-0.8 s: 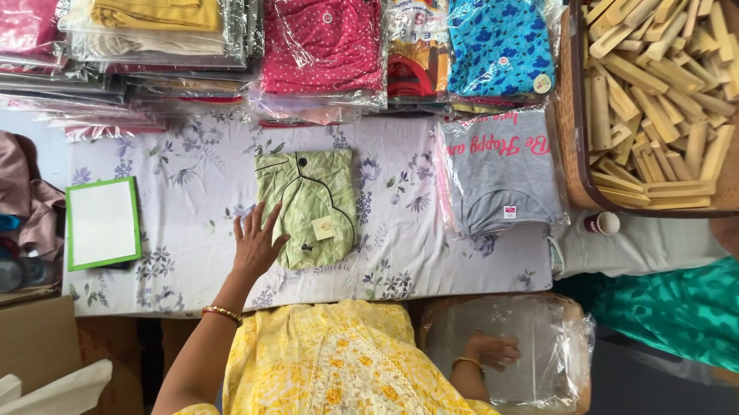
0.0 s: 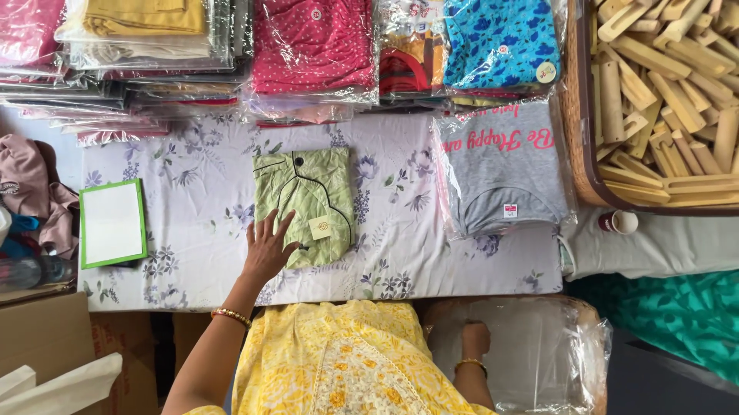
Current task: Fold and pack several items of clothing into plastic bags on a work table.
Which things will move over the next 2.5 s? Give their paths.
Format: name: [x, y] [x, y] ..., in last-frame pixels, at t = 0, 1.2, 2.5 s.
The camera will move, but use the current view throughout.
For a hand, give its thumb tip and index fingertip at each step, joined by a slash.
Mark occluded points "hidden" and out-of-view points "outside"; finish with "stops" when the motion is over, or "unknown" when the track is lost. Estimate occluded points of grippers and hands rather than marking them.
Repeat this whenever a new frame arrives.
clear plastic bag: [525, 352] [295, 218] [83, 125]
left hand: [298, 243]/[290, 210] [244, 250]/[235, 197] [144, 189]/[125, 165]
right hand: [468, 319]/[473, 324] [281, 275]/[284, 277] [335, 211]/[335, 194]

